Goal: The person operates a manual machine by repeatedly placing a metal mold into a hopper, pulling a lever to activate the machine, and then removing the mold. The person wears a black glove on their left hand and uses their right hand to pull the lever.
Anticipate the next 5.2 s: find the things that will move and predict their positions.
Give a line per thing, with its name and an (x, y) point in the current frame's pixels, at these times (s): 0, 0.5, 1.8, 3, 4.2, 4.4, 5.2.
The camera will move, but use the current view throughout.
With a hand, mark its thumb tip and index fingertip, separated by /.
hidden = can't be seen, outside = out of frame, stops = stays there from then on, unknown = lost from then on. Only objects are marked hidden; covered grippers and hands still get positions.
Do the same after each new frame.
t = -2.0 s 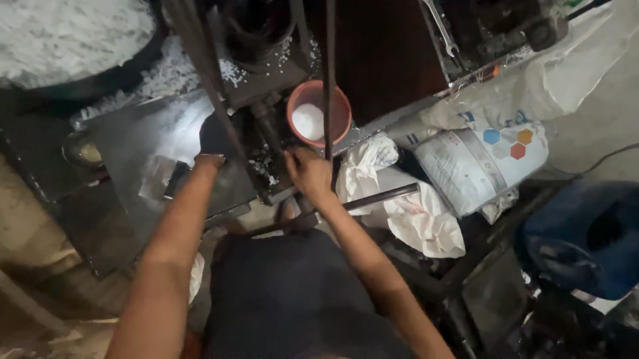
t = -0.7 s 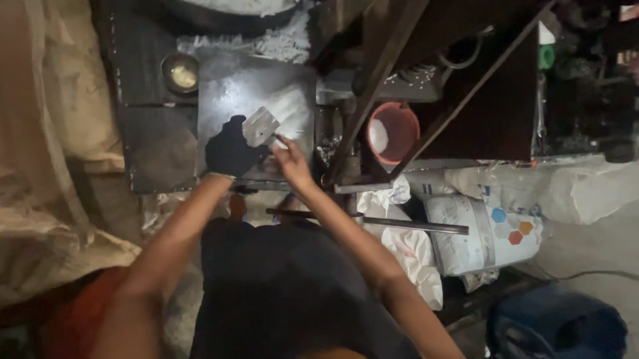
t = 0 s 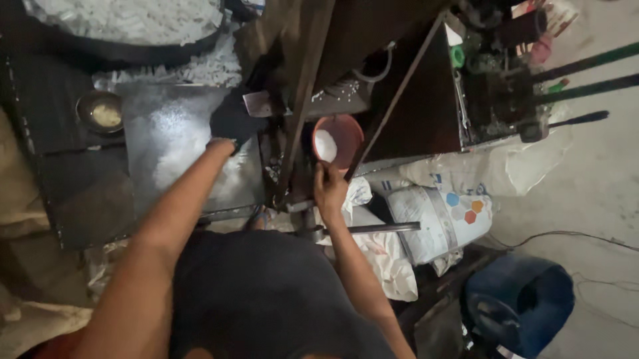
steel crossbar screw handle: (319, 230) (319, 230) (298, 233) (315, 232) stops
short dark-handled control lever: (581, 120) (581, 120) (581, 120) (581, 120) (565, 88) (571, 88) (571, 91)
left hand: (268, 121)/(247, 88) (279, 111)/(270, 98) (242, 262)/(224, 245) (255, 225)/(252, 211) (297, 166)/(301, 169) (299, 166)/(301, 167) (296, 165)/(298, 173)
right hand: (320, 165)/(322, 164) (318, 166)/(320, 163) (305, 229)/(299, 235) (392, 184)/(393, 190) (594, 52)/(590, 58) (602, 57)/(595, 57) (600, 51)/(587, 69)

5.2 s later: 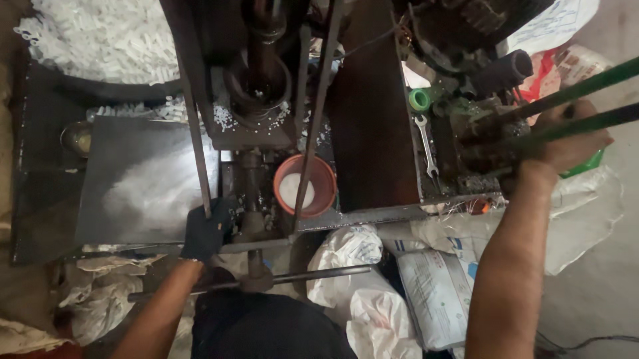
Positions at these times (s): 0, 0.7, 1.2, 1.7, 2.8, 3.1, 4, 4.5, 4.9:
steel mold block: hidden hidden hidden hidden hidden hidden hidden (181, 155) (153, 174)
steel crossbar screw handle: (257, 282) (257, 282) (257, 282) (267, 279) (274, 284) (278, 283) (273, 280) stops
short dark-handled control lever: (564, 145) (564, 167) (565, 191) (558, 160) stops
left hand: (225, 203)/(231, 212) (230, 211)/(234, 211) (206, 250)/(200, 237) (189, 294)/(186, 276) (183, 278)/(190, 274) (153, 234)/(166, 226) (223, 161)/(221, 147) (185, 171)/(168, 147) (153, 193)/(129, 167)
right hand: (569, 96)/(560, 118) (536, 136)/(551, 148) (578, 183)/(570, 195) (483, 237)/(503, 221) (151, 321)/(146, 317) (143, 282)/(152, 283) (269, 161)/(265, 161) (257, 158)/(255, 158) (265, 151)/(268, 151)

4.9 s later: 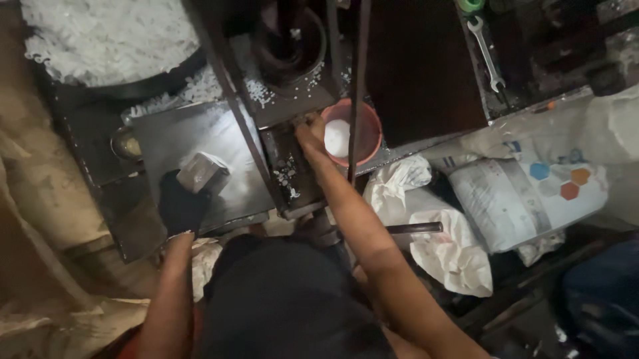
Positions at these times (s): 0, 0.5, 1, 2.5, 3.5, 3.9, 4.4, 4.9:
steel mold block: (203, 173) (189, 173) (175, 195) hidden (217, 192) (215, 194) (236, 186) (181, 202)
left hand: (208, 190)/(178, 171) (196, 183)/(169, 172) (161, 228)/(169, 223) (246, 140)/(243, 136) (199, 180)/(211, 168) (226, 215)/(207, 162) (242, 198)/(233, 162) (175, 192)/(166, 168)
right hand: (298, 117)/(300, 116) (341, 132)/(336, 138) (178, 222)/(200, 177) (300, 188)/(303, 181) (304, 180)/(308, 176) (303, 185)/(307, 180) (303, 188)/(307, 182) (267, 208)/(269, 202)

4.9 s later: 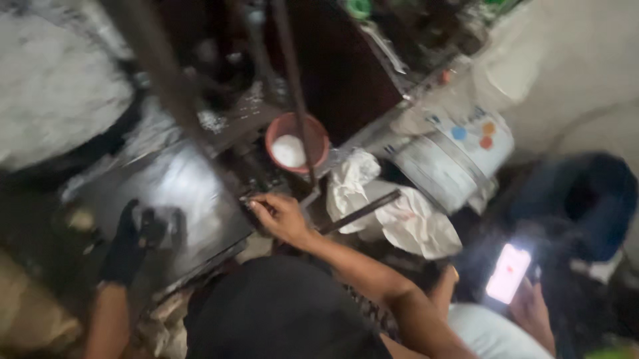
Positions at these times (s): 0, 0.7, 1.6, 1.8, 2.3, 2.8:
steel mold block: (160, 227) (178, 212) (145, 212) (137, 209) (149, 219) (162, 215)
left hand: (152, 215)/(137, 195) (143, 196)/(137, 189) (149, 232)/(106, 213) (145, 227)/(102, 212) (153, 229)/(133, 220) (221, 213)/(212, 202)
right hand: (253, 205)/(253, 200) (187, 215)/(189, 219) (72, 88)/(71, 93) (86, 131)/(73, 121) (141, 209)/(133, 203) (253, 200)/(254, 196)

